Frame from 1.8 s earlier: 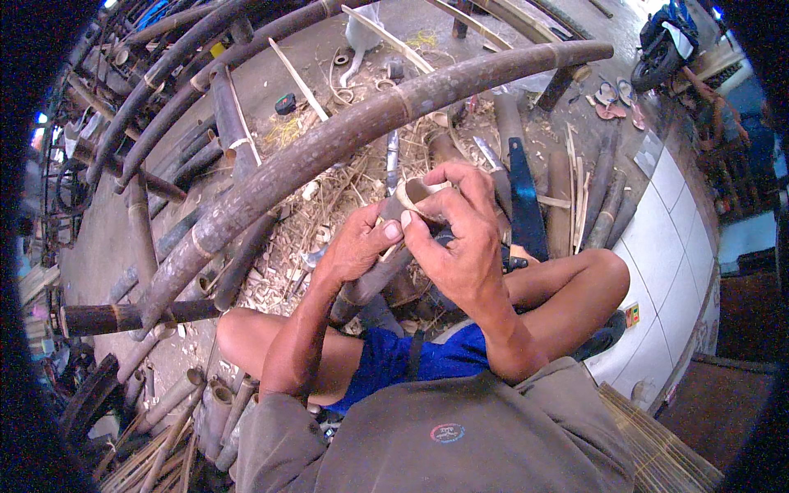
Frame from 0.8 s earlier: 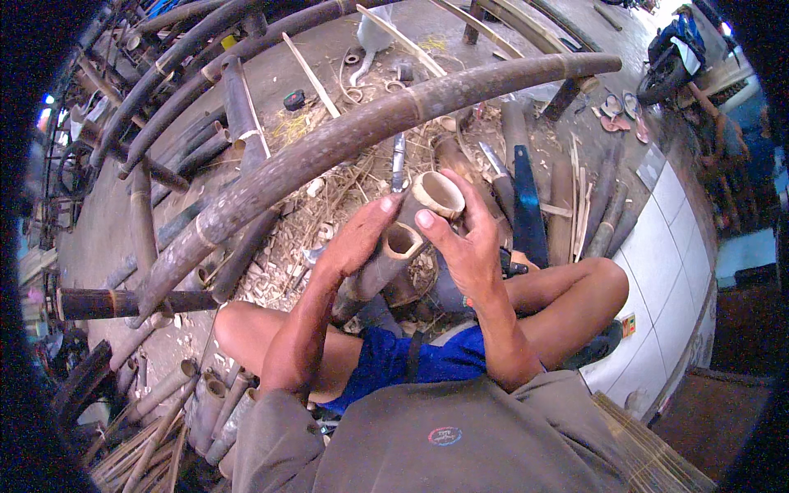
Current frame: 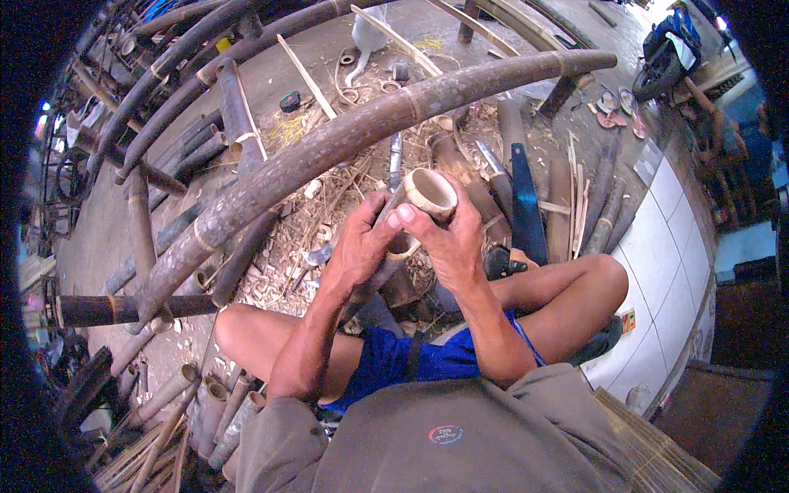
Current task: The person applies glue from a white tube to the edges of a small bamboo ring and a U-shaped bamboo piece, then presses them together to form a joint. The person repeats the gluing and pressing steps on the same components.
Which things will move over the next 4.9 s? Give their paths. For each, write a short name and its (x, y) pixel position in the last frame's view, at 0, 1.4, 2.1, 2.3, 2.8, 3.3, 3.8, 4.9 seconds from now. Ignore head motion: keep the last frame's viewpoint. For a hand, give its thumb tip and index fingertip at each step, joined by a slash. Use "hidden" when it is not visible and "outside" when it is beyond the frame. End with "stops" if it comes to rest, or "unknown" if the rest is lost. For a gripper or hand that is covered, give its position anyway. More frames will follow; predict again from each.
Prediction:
dark bamboo pole with notched end: (391, 255) (389, 242) (395, 246) (395, 245) (389, 250) (386, 255) (373, 269) (399, 326)
small curved bamboo piece: (407, 205) (409, 211) (406, 220) (404, 221) (399, 227) (390, 236) (373, 256) (453, 327)
left hand: (402, 208)/(402, 199) (433, 236)/(411, 193) (428, 245)/(404, 201) (426, 246)/(403, 203) (428, 244)/(397, 210) (416, 257)/(390, 212) (409, 289)/(379, 220) (471, 347)/(449, 294)
right hand: (400, 208)/(421, 174) (424, 219)/(429, 175) (415, 228)/(425, 186) (414, 231)/(425, 184) (416, 243)/(424, 186) (404, 260)/(419, 196) (394, 292)/(402, 204) (492, 361)/(492, 292)

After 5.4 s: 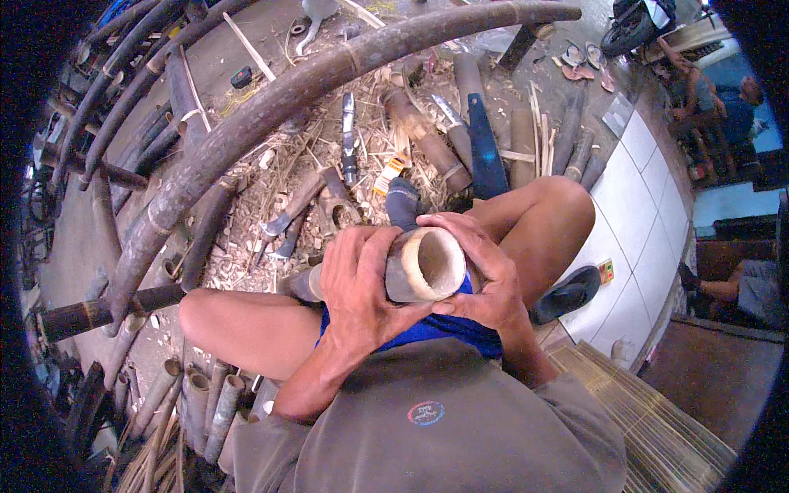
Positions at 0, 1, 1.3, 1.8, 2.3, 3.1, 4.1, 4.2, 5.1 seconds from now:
dark bamboo pole with notched end: (345, 277) (305, 252) (298, 257) (300, 269) (334, 252) (322, 243) (274, 251) (274, 252) (281, 252)
small curved bamboo piece: (404, 265) (378, 255) (343, 252) (333, 271) hidden hidden (339, 236) (342, 236) (346, 238)
left hand: (438, 293)/(397, 234) (386, 283)/(382, 217) (361, 281)/(353, 220) (352, 300)/(347, 238) (355, 287)/(344, 218) (337, 265)/(333, 210) (338, 266)/(340, 210) (340, 265)/(342, 209) (345, 266)/(345, 211)
right hand: (429, 314)/(434, 219) (415, 299)/(415, 209) (409, 285)/(414, 215) (388, 297)/(380, 249) (609, 255)/(618, 233) (554, 258)/(558, 263) (397, 246)/(398, 225) (392, 246)/(392, 225) (390, 244)/(387, 229)

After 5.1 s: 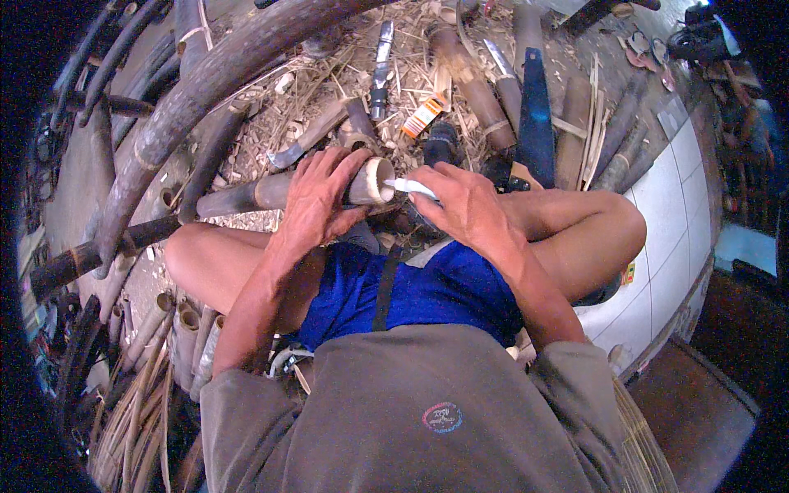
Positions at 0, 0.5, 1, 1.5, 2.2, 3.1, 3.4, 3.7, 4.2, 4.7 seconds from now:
small curved bamboo piece: (364, 182) (362, 181) (363, 182) (362, 182) (360, 179) (360, 180) (348, 174) stops
small white glue bottle: (415, 189) (406, 189) (413, 190) (417, 189) (405, 187) (409, 183) (435, 169) (402, 180) (388, 179) (400, 175)
right hand: (415, 199)/(414, 180) (406, 203)/(404, 182) (412, 203)/(409, 183) (414, 200)/(412, 180) (406, 198)/(407, 180) (405, 192)/(405, 174) (431, 178)/(428, 160) (399, 190)/(404, 174) (392, 189)/(389, 167) (403, 187)/(401, 168)

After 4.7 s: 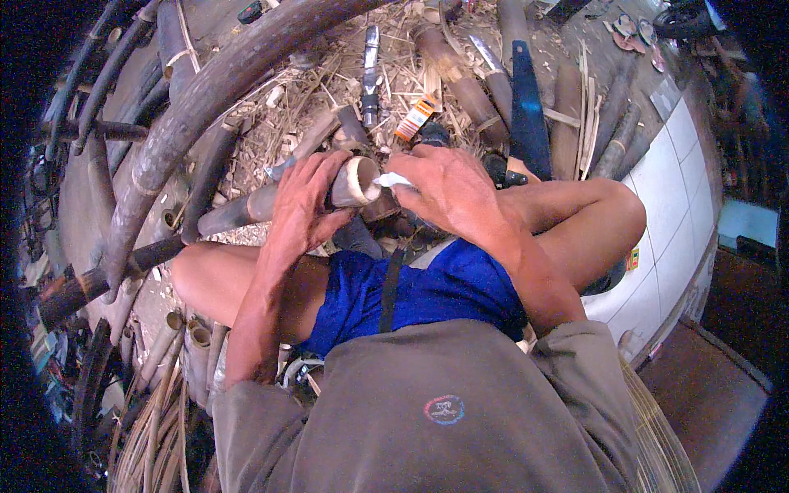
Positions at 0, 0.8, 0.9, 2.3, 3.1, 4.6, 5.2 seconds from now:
dark bamboo pole with notched end: (269, 201) (271, 204) (271, 205) (335, 168) (308, 146) (267, 184) (237, 208)
small curved bamboo piece: (344, 184) (350, 187) (350, 187) hidden hidden (287, 169) (257, 208)
small white glue bottle: (396, 181) (387, 189) (392, 188) (682, 271) hidden hidden hidden
left hand: (346, 214)/(347, 153) (348, 217)/(350, 157) (349, 218)/(350, 157) (352, 199)/(350, 130) (327, 169)/(315, 106) (324, 208)/(296, 130) (298, 244)/(254, 163)
right hand: (400, 193)/(396, 175) (395, 199)/(390, 180) (397, 198)/(393, 179) (673, 272)/(680, 268) (583, 228)/(586, 236) (674, 234)/(677, 224) (300, 252)/(275, 147)

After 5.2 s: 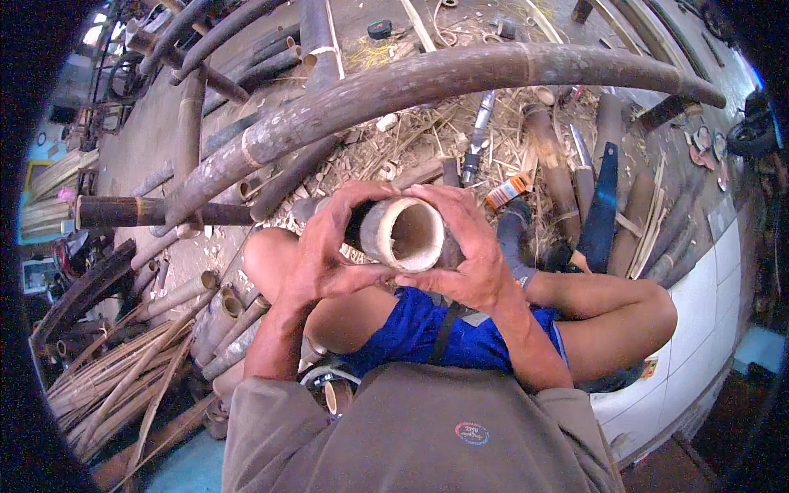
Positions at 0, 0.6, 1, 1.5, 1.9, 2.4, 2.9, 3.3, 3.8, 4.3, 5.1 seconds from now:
dark bamboo pole with notched end: (357, 224) (350, 231) (346, 244) (335, 245) (342, 235) (357, 213) (365, 207) (368, 205) (380, 203) (383, 204) (390, 204)
small curved bamboo piece: (376, 232) (369, 238) (365, 255) (366, 254) (385, 241) (424, 216) (442, 209) (460, 207) (488, 210) (470, 210) (470, 209)
left hand: (399, 275)/(386, 191) (390, 285)/(375, 200) (396, 294)/(370, 208) (394, 296)/(372, 209) (402, 287)/(385, 198) (425, 254)/(415, 180) (435, 243)/(430, 172) (449, 243)/(450, 175) (467, 232)/(465, 189) (451, 215)/(457, 183) (463, 210)/(461, 203)
right hand: (401, 283)/(415, 188) (390, 292)/(404, 198) (394, 302)/(397, 210) (395, 304)/(396, 207) (411, 289)/(418, 193) (443, 253)/(472, 185) (455, 242)/(487, 183) (467, 237)/(498, 185) (488, 229)/(504, 194) (494, 231)/(511, 192) (500, 239)/(517, 201)

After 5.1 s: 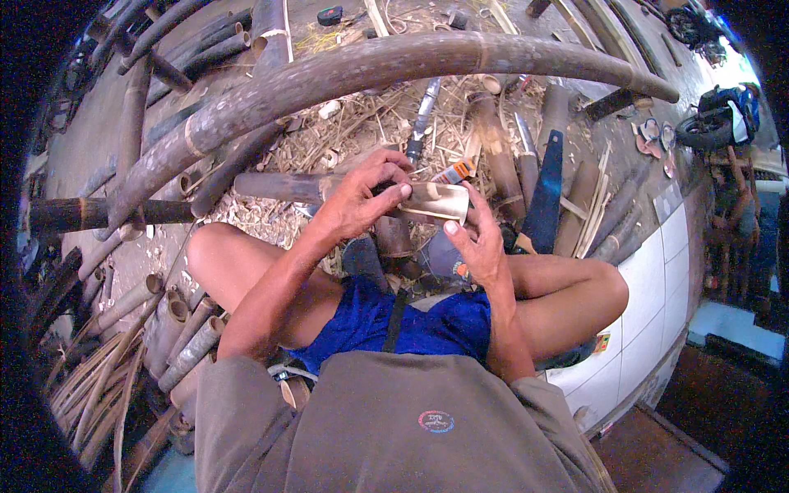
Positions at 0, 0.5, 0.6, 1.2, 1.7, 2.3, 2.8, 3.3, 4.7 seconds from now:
small curved bamboo piece: (417, 194) (426, 187) (427, 185) (438, 204) (441, 202) (446, 201) (458, 192) (453, 189) (425, 192)
left hand: (409, 195)/(407, 188) (415, 177)/(414, 188) (416, 178)/(415, 189) (428, 193)/(429, 193) (429, 196)/(433, 189) (435, 204)/(432, 182) (391, 217)/(401, 173) (395, 206)/(407, 170) (415, 204)/(415, 175)
right hand: (447, 223)/(463, 185) (451, 218)/(464, 183) (450, 219)/(463, 182) (455, 222)/(467, 187) (454, 218)/(451, 206) (452, 217)/(447, 211) (470, 204)/(466, 202) (463, 197)/(465, 198) (431, 189)/(429, 192)

